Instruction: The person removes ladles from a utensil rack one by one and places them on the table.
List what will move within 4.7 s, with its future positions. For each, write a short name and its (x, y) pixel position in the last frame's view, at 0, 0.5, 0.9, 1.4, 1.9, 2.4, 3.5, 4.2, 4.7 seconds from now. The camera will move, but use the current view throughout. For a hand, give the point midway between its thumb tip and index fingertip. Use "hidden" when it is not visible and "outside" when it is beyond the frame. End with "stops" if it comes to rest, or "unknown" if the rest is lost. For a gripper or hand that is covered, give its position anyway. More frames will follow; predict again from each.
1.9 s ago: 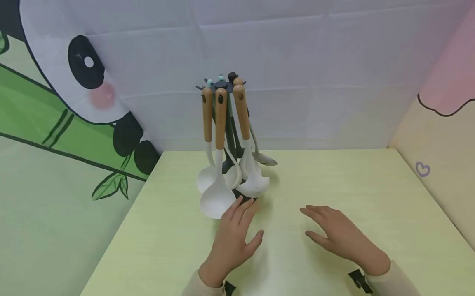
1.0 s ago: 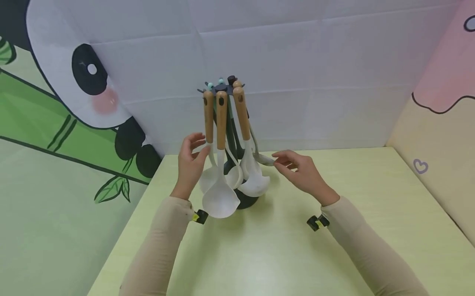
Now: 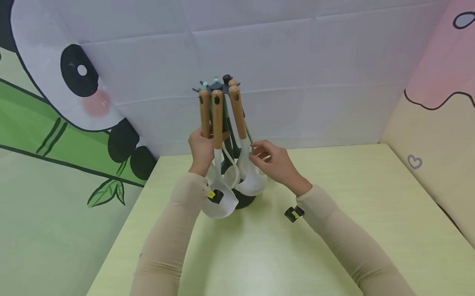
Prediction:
dark utensil rack with hanging utensils: (227, 146) (230, 146) (234, 147) (239, 149) (244, 155) (252, 165) (277, 186) (279, 191) (279, 191)
large white ladle with wooden handle: (243, 141) (247, 142) (252, 146) (259, 152) (265, 160) (273, 170) hidden (298, 203) (298, 204)
left hand: (217, 132) (220, 131) (225, 135) (229, 139) (235, 143) (243, 152) (271, 170) (273, 174) (271, 177)
right hand: (244, 153) (242, 155) (245, 160) (251, 167) (257, 175) (264, 186) unknown

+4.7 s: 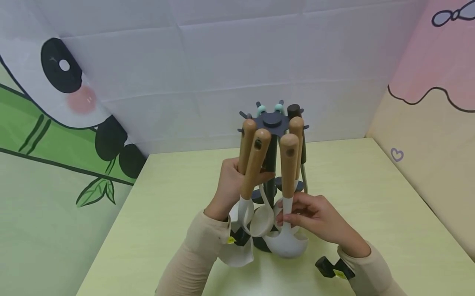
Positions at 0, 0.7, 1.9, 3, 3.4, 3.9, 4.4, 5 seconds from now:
dark utensil rack with hanging utensils: (269, 185) (269, 185) (276, 174) stops
large white ladle with wooden handle: (288, 197) (288, 197) (293, 184) (326, 175) (345, 168) (362, 160) (374, 153) (391, 147)
right hand: (277, 214) (278, 214) (284, 203) (310, 196) (328, 190) (345, 181) (357, 172) (373, 162)

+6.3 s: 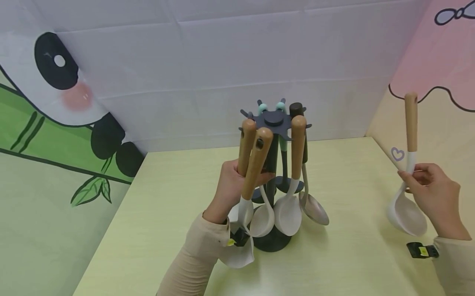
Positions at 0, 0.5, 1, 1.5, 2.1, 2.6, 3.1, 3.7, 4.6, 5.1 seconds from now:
large white ladle with wooden handle: (411, 161) (418, 166) (423, 171) (426, 176) (431, 181) (430, 184) (430, 185) (426, 189) (415, 194) (414, 195)
left hand: (259, 173) (258, 174) (260, 173) (238, 160) (220, 130) (236, 121) (251, 119) (263, 120) stops
right hand: (398, 171) (406, 176) (410, 180) (413, 183) (419, 188) (421, 191) (420, 193) (415, 197) (407, 202) (405, 203)

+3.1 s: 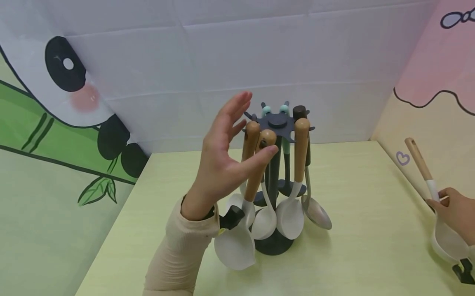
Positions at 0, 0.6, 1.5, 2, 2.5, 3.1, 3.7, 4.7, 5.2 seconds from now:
large white ladle with wooden handle: (433, 190) (429, 194) (418, 199) (417, 200) (413, 201) (411, 202) (410, 202) (415, 210) (415, 210)
left hand: (252, 123) (264, 123) (268, 125) (267, 125) (267, 124) (265, 125) (263, 124) stops
right hand: (425, 198) (420, 202) (412, 207) (410, 207) (406, 208) (404, 209) (403, 209) (375, 166) (341, 168)

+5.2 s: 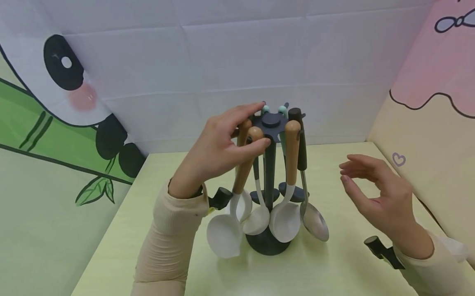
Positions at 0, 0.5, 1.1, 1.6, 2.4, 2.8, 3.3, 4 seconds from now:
left hand: (259, 124) (259, 124) (259, 124) (260, 124) (260, 131) (269, 142) (275, 143) (276, 143)
right hand: (339, 168) (305, 177) (284, 177) (283, 178) (283, 178) (283, 178) stops

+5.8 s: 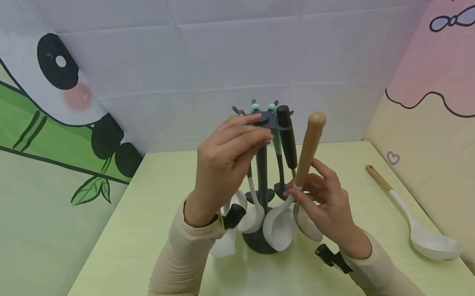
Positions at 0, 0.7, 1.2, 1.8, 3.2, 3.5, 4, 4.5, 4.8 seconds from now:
white soup ladle with wooden handle: (299, 184) (301, 188) (306, 190) (310, 197) (328, 213) (337, 205) (347, 194) (356, 185) (359, 183)
left hand: (262, 140) (261, 139) (261, 138) (257, 141) (244, 142) (241, 142) (236, 142) stops
right hand: (292, 178) (294, 179) (300, 180) (303, 186) (323, 202) (332, 195) (342, 182) (349, 174) (353, 170)

